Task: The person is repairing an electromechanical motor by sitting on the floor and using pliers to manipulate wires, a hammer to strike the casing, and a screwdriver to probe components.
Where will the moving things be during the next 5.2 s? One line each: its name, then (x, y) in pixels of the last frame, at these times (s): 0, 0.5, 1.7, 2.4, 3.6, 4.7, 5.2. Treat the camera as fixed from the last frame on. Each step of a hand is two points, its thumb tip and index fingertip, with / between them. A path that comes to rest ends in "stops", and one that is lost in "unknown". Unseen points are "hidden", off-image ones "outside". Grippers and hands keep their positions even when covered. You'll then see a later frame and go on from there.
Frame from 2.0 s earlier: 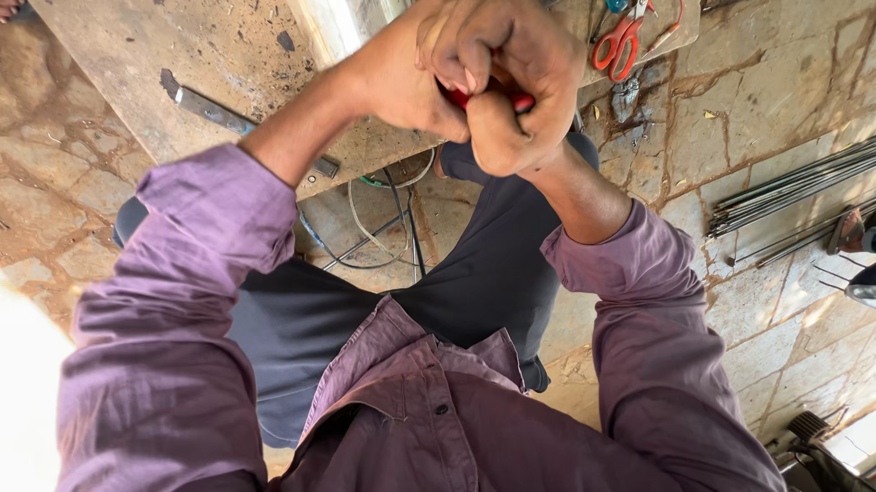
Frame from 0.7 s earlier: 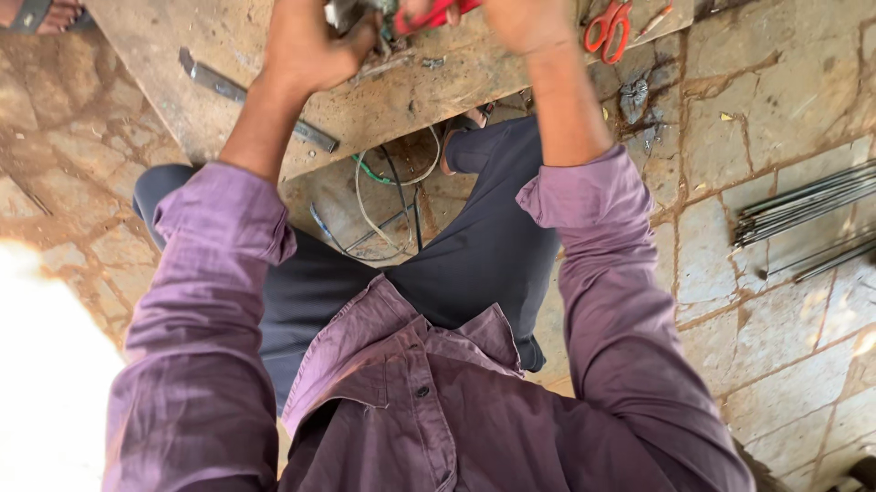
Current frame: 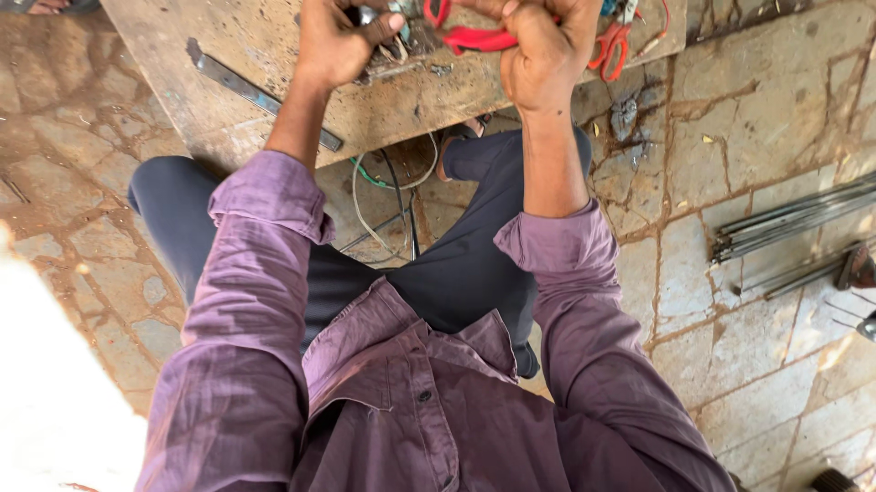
red-handled pliers: (454, 23) (443, 35) (509, 42) (465, 21) (580, 71) (619, 14) (619, 14)
left hand: (401, 23)/(391, 13) (403, 22)/(391, 17) (398, 51)/(387, 37) (421, 87)/(410, 73) (414, 78)/(403, 79) (436, 87)/(427, 95) (434, 99)/(432, 97)
right hand: (525, 10)/outside (468, 7)/outside (552, 54)/outside (498, 19)/outside (613, 73)/(646, 54) outside/(680, 13) unknown

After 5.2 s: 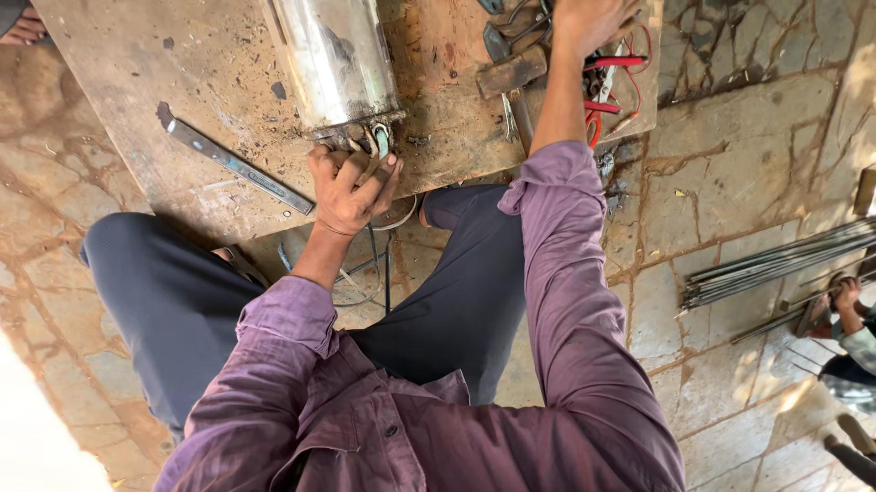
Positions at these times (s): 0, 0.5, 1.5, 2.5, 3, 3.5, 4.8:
red-handled pliers: (600, 79) (600, 79) (600, 79) (600, 79) (600, 79) (600, 79) (594, 105)
left hand: (395, 163)/(392, 164) (396, 161)/(377, 180) (367, 173)/(371, 152) (365, 169)/(367, 147) (367, 168)/(367, 149) (373, 173)/(370, 149) (374, 109)/(362, 97)

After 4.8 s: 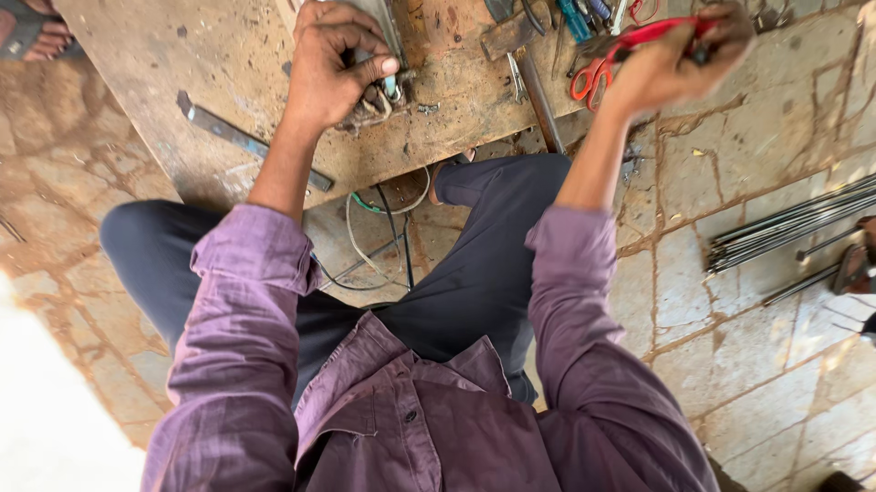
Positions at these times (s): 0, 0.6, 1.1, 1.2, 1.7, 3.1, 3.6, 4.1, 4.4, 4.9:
red-handled pliers: (637, 41) (485, 58) (441, 78) (421, 83) (390, 87) hidden (364, 61) (435, 65) (417, 71) (420, 80)
left hand: (400, 64)/(387, 52) (406, 116)/(388, 115) (395, 124)/(380, 136) (391, 125)/(378, 134) (388, 124)/(375, 134) (390, 120)/(376, 127) (396, 131)/(386, 133) stops
right hand: (691, 21)/(708, 17) (531, 67)/outside (466, 36)/(502, 23) (451, 31)/(488, 32) (441, 50)/(474, 42) unknown

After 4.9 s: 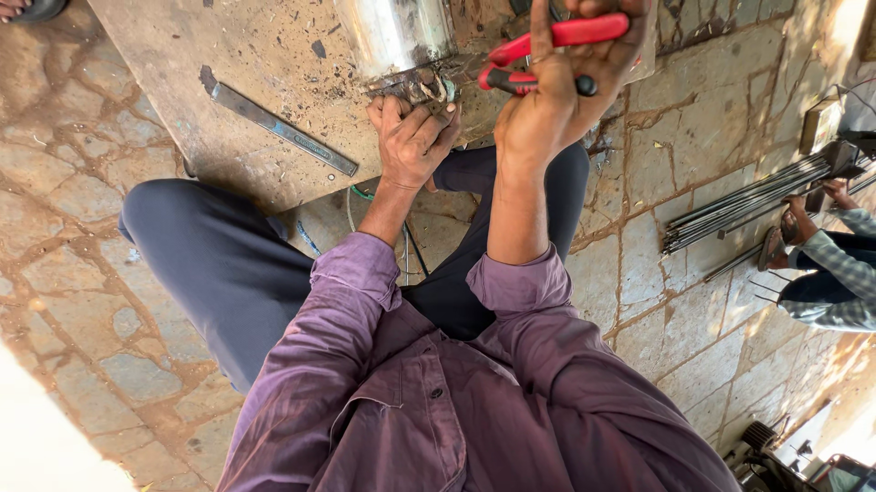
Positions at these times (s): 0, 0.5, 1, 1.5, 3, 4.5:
red-handled pliers: (515, 64) (512, 63) (492, 47) (481, 46) (518, 70) (518, 67)
left hand: (457, 112)/(449, 112) (456, 113)/(450, 110) (460, 109)/(453, 108) (460, 107)/(454, 118) (459, 37)/(437, 31) (461, 50)/(437, 35)
right hand: (542, 53)/(628, 1) (530, 77)/outside (526, 38)/(536, 1) (494, 38)/outside (538, 84)/outside (529, 85)/outside

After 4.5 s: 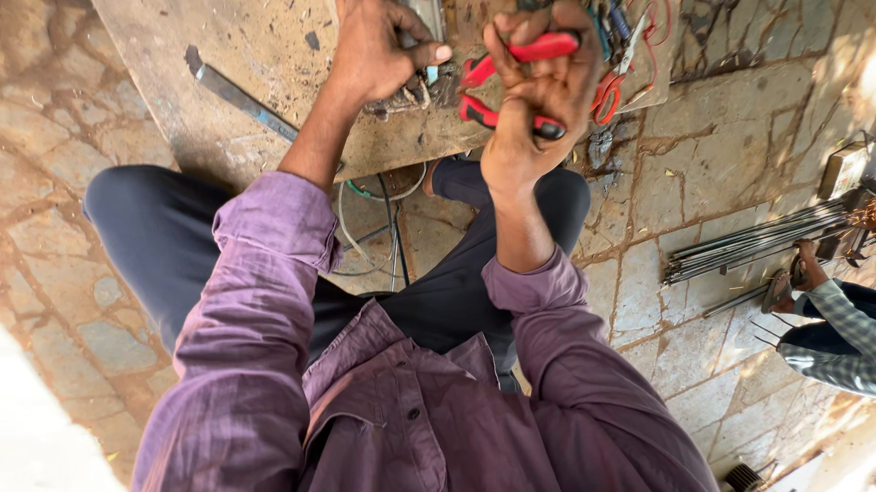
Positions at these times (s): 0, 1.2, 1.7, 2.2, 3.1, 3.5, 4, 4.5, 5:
red-handled pliers: (490, 87) (491, 87) (481, 104) (479, 102) (475, 100) (485, 82) (502, 77) (487, 87) (495, 85)
left hand: (448, 60)/(426, 43) (441, 81)/(426, 66) (438, 64)/(417, 54) (437, 80)/(420, 66) (435, 64)/(417, 51) (433, 63)/(417, 46) (410, 59)/(394, 72) (413, 65)/(389, 77) (418, 63)/(396, 75)
right hand: (505, 106)/(559, 19) (521, 78)/(515, 63) (497, 120)/(542, 27) (522, 110)/(538, 86) (488, 117)/(516, 64) (501, 105)/(511, 65) (531, 85)/(555, 21) (507, 98)/(517, 38) (497, 104)/(499, 80)

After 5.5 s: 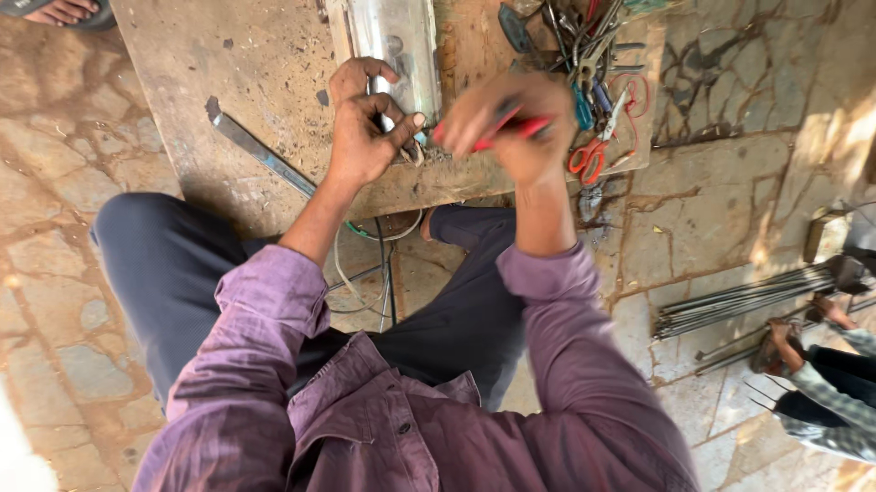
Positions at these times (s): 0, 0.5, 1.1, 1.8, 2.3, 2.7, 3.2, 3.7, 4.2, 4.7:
red-handled pliers: (479, 131) (488, 152) (475, 147) (458, 173) (502, 149) (498, 133) (490, 136) (470, 130) (507, 138) (485, 128)
left hand: (422, 123)/(403, 127) (435, 121)/(421, 110) (432, 118)/(413, 110) (433, 123)/(416, 117) (430, 125)/(412, 119) (423, 111)/(404, 116) (422, 114)/(403, 120) (445, 161)/(474, 113) (474, 161)/(508, 103) (461, 145)/(483, 114)
right hand: (488, 142)/(476, 142) (507, 160)/(548, 83) (491, 168)/(525, 110) (463, 182)/(479, 164) (515, 164)/(527, 153) (527, 146)/(526, 82) (512, 148)/(487, 84) (489, 145)/(470, 118) (492, 145)/(479, 141) (493, 110)/(484, 125)

